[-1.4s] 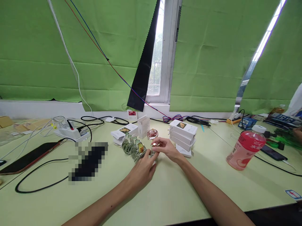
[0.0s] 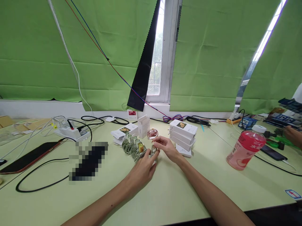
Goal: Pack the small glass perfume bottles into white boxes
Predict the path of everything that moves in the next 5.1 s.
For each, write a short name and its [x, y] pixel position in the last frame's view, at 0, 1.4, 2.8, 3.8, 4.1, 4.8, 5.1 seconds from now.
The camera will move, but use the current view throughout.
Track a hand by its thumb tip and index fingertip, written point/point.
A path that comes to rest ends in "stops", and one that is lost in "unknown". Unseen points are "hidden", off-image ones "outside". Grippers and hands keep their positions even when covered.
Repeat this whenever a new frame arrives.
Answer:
right hand: [154, 144]/[153, 143] [161, 141]/[156, 137] [158, 145]/[151, 140] [157, 149]/[151, 147] [157, 148]/[151, 145] [156, 149]/[151, 146] [155, 150]/[152, 147]

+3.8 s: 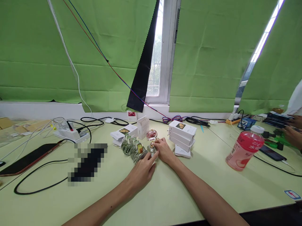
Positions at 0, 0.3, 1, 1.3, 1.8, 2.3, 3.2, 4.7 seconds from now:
small gold bottle cap: hidden hidden hidden hidden hidden [155, 141] [159, 137] [159, 136]
right hand: [156, 150]/[150, 148] [157, 149]/[150, 146] [155, 150]/[151, 147] [155, 151]/[151, 148] [158, 149]/[151, 142] [156, 144]/[153, 140] [158, 138]/[157, 136] [159, 138]/[157, 135]

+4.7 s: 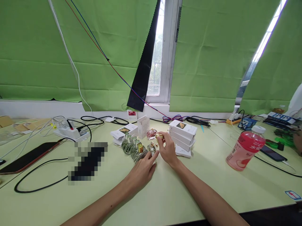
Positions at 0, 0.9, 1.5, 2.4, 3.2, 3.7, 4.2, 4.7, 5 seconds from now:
small gold bottle cap: [159, 136] [157, 142] [156, 144] [156, 144] [156, 144] [156, 144] [156, 144] [156, 144] hidden
left hand: [154, 163]/[160, 152] [153, 163]/[157, 160] [153, 164]/[156, 162] [154, 164]/[157, 162] [154, 163]/[158, 161] [154, 163]/[157, 161] [154, 163]/[157, 161] [154, 163]/[157, 159] [154, 164]/[158, 158]
right hand: [159, 137]/[157, 135] [154, 141]/[151, 135] [152, 143]/[149, 136] [152, 144]/[148, 138] [150, 146]/[147, 137] [150, 146]/[148, 138] [149, 147]/[148, 137] [150, 146]/[149, 140] [149, 146]/[151, 141]

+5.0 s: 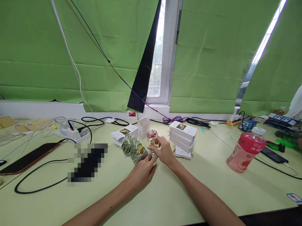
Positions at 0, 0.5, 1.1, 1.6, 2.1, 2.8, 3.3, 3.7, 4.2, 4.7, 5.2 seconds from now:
left hand: [154, 165]/[158, 159] [154, 165]/[158, 161] [154, 165]/[158, 161] [154, 165]/[157, 161] [154, 165]/[157, 163] [154, 165]/[159, 161] [154, 166]/[159, 161] [154, 167]/[160, 162] [154, 168]/[159, 165] [155, 169]/[159, 167] [155, 167]/[159, 163]

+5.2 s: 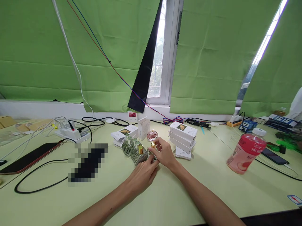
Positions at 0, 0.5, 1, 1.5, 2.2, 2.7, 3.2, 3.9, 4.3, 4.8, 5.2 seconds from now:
right hand: [150, 148]/[153, 145] [150, 147]/[151, 145] [151, 147]/[150, 144] [153, 147]/[149, 143] [150, 146]/[155, 145] [154, 142]/[151, 142] [153, 142]/[151, 144] [151, 144]/[155, 144] [150, 144]/[157, 144] [150, 143]/[154, 144] [153, 141]/[153, 143]

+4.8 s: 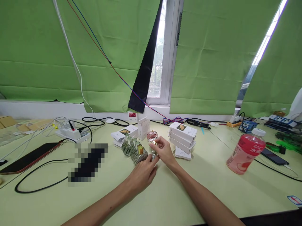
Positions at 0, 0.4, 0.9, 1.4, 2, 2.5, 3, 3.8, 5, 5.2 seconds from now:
small glass perfume bottle with gold top: [153, 151] [152, 150] [151, 149] [151, 148] [150, 148] [150, 147] [149, 145] stops
left hand: [155, 167]/[159, 160] [155, 166]/[159, 159] [155, 166]/[159, 152] [155, 166]/[160, 151] [155, 166]/[157, 148] [155, 167]/[161, 153] [155, 167]/[161, 154] [156, 167]/[161, 160] [155, 167]/[160, 159] [155, 166]/[159, 155]
right hand: [150, 143]/[154, 144] [153, 141]/[153, 143] [158, 139]/[157, 143] [163, 144]/[160, 140] [163, 147]/[158, 141] [162, 148]/[156, 140] [161, 150]/[155, 140] [162, 149]/[156, 142] [162, 146]/[157, 138] [159, 144]/[155, 137]

